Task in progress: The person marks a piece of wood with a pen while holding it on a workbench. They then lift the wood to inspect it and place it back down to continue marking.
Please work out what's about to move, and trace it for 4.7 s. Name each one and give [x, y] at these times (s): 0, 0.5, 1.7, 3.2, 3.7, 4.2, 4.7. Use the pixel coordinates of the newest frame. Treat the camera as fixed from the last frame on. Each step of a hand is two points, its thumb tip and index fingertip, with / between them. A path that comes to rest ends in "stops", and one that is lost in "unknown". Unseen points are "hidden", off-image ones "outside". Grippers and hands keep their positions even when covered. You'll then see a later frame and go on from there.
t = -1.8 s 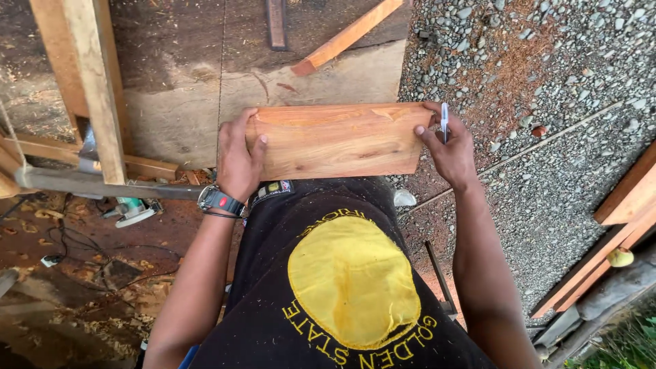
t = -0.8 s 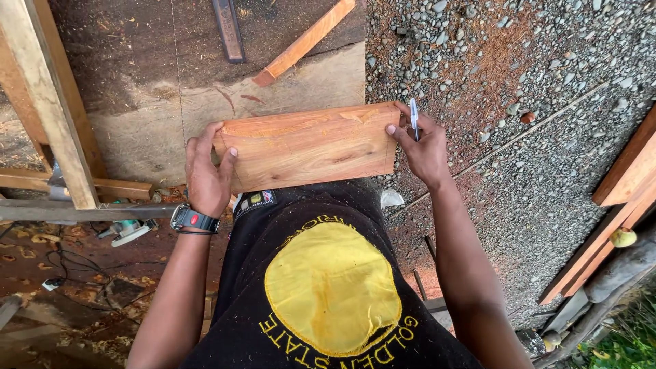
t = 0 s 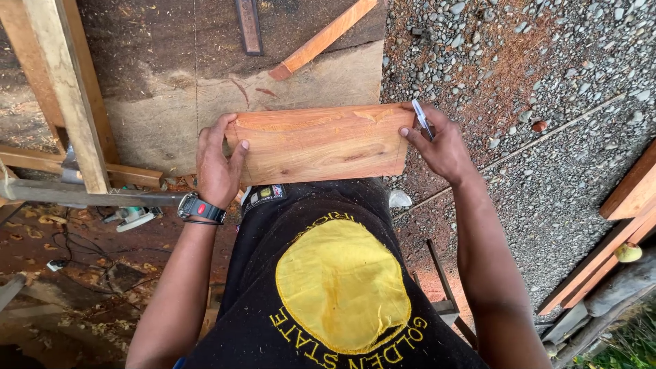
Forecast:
wooden template board with curved edge: [320, 147] [321, 147] [320, 151] [317, 149] [308, 157] [310, 161] [314, 161]
white and blue pen: [422, 118] [420, 115] [419, 111] [404, 125] [275, 125] [278, 133] [272, 136]
right hand: [402, 132]/[402, 109] [403, 130]/[402, 112] [395, 109]/[398, 112] [380, 119]/[375, 122] [262, 129]/[250, 121] [261, 144]/[256, 131] [256, 145]/[247, 132]

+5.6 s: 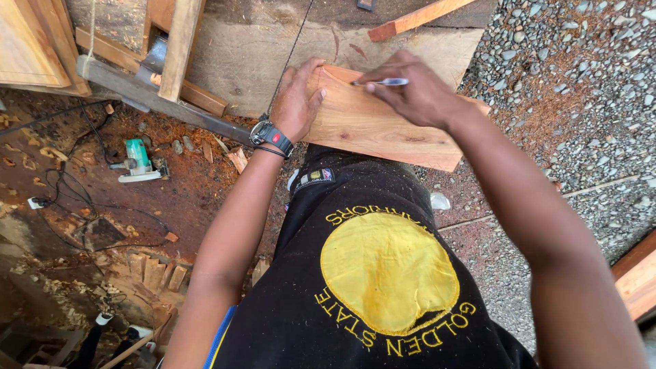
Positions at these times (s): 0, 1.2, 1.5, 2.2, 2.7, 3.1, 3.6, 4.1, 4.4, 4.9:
wooden template board with curved edge: [379, 125] [385, 119] [386, 118] [388, 118] [386, 123] [387, 117] [425, 99] [400, 115] [394, 108] [399, 85]
plain reddish wooden board: hidden hidden hidden hidden hidden hidden [396, 142] [361, 152] [354, 143] [356, 124]
white and blue pen: [382, 83] [466, 85] [486, 100] [498, 104] [543, 102] [487, 114] [563, 134] [490, 171] [454, 157] [462, 136]
left hand: [320, 93]/[322, 61] [316, 91]/[320, 58] [316, 89]/[319, 56] [319, 85]/[320, 48] [315, 91]/[310, 66] [312, 86]/[297, 70] [331, 83]/[320, 65] [323, 141]/[308, 116] [320, 137]/[300, 109] [325, 118]/[305, 92]
right hand: [365, 92]/[356, 82] [443, 91]/[438, 85] [468, 100]/[459, 92] [482, 105]/[471, 101] [519, 97]/[508, 105] [471, 119]/[470, 138] [544, 121]/[524, 137] [457, 169]/[475, 153] [426, 172]/[460, 153] [443, 146]/[466, 132]

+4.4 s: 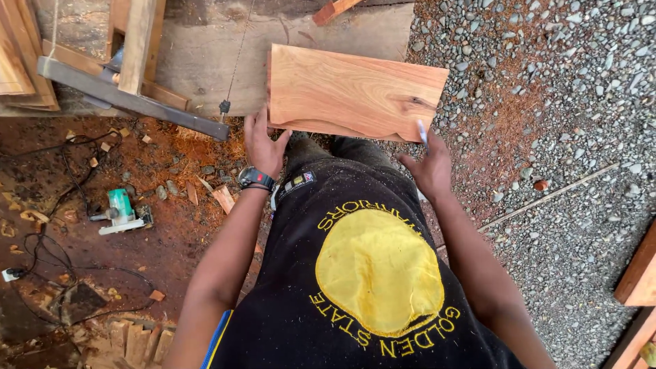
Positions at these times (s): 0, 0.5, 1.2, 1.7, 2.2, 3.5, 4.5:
wooden template board with curved edge: [355, 92] [355, 70] [357, 60] [359, 63] [353, 68] [350, 90] [362, 91]
plain reddish wooden board: [320, 128] [319, 109] [320, 101] [325, 102] [322, 104] [332, 102] [331, 99]
white and blue pen: [422, 133] [425, 112] [428, 119] [433, 118] [426, 120] [439, 122] [446, 118]
left hand: [289, 132]/[265, 104] [291, 112]/[267, 87] [282, 103]/[268, 82] [282, 100]/[273, 87] [279, 100]/[272, 89] [274, 91]/[264, 80] [278, 93]/[272, 83]
right hand: [399, 153]/[427, 130] [409, 125]/[428, 107] [421, 115]/[427, 106] [425, 115]/[425, 109] [427, 115]/[425, 107] [431, 114]/[428, 115] [433, 106]/[435, 109]

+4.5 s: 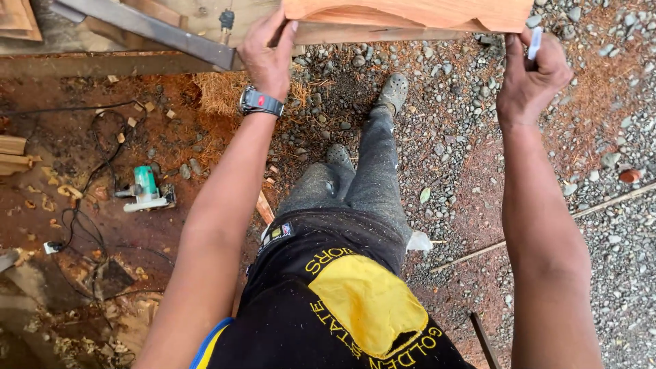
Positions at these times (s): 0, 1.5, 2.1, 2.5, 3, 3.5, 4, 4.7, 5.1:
wooden template board with curved edge: [408, 10] hidden hidden [436, 25] outside outside outside outside [407, 6]
plain reddish wooden board: [364, 17] hidden hidden hidden [292, 8] outside outside [304, 0] [319, 5]
white and blue pen: [534, 45] hidden hidden [566, 61] [351, 30] [350, 45] [352, 41] [416, 71] [435, 82]
left hand: [293, 23]/[284, 4] [280, 17]/[278, 15] [281, 13]/[282, 11] [291, 23]/[284, 10] [296, 10]/outside [289, 11]/[284, 0] stops
right hand: [513, 29]/[516, 33] [508, 32]/[519, 74] [509, 36]/[520, 76] [533, 52]/[521, 58] [321, 31]/[320, 22] [324, 43]/[322, 32] [327, 34]/[325, 24] [396, 54]/[398, 38] [425, 62]/[427, 49]

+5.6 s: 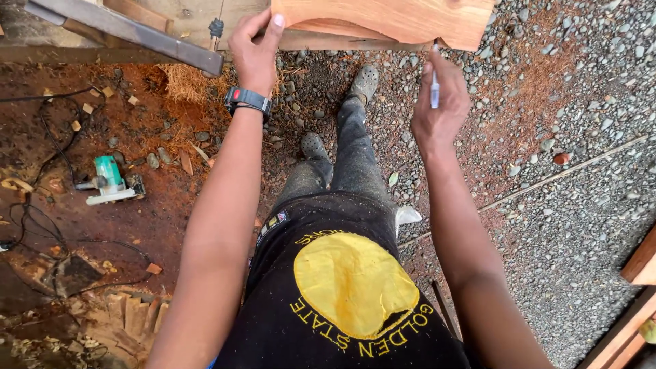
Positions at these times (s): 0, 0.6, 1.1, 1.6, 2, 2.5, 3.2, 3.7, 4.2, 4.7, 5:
wooden template board with curved edge: [384, 16] [382, 16] [382, 19] [379, 16] outside outside outside outside outside outside outside
plain reddish wooden board: [336, 28] [335, 26] [339, 28] [335, 27] outside outside stops
white and blue pen: [435, 84] [440, 84] [452, 81] [462, 87] [513, 106] [557, 63] outside outside outside stops
wooden frame bow saw: [128, 31] [128, 31] [128, 31] [128, 31] [128, 31] [128, 31] [128, 31] [128, 31] outside outside outside
left hand: [282, 16]/[274, 4] [282, 17]/[274, 4] [280, 17]/[274, 3] [280, 15]/[271, 1] [390, 54]/outside [384, 58]/outside outside outside outside outside outside
right hand: [430, 64]/[432, 52] [432, 69]/[437, 54] [441, 67]/[443, 54] [452, 70]/[456, 57] [494, 85]/[485, 98] [541, 70]/[525, 78] outside outside [97, 43]/[114, 11] [135, 49]/[140, 25] [214, 60]/[201, 6]

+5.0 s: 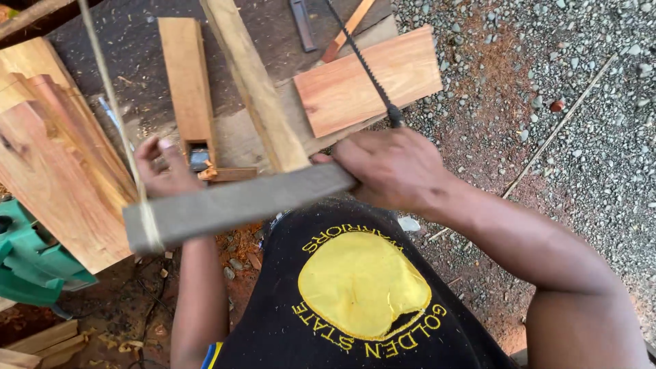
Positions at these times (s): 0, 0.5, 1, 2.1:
plain reddish wooden board: [369, 81] [369, 81] [369, 81] [385, 53]
wooden frame bow saw: [251, 82] outside [537, 165] [490, 151]
narrow wood offcut strip: [351, 27] [351, 27] outside outside
left hand: [170, 141]/[147, 145] [343, 44]/[328, 27] [293, 23]/[297, 22] [415, 104]/[429, 45]
right hand: [347, 178]/[342, 160] [614, 109]/[603, 158] [534, 191]/[536, 199] [494, 178]/[491, 185]

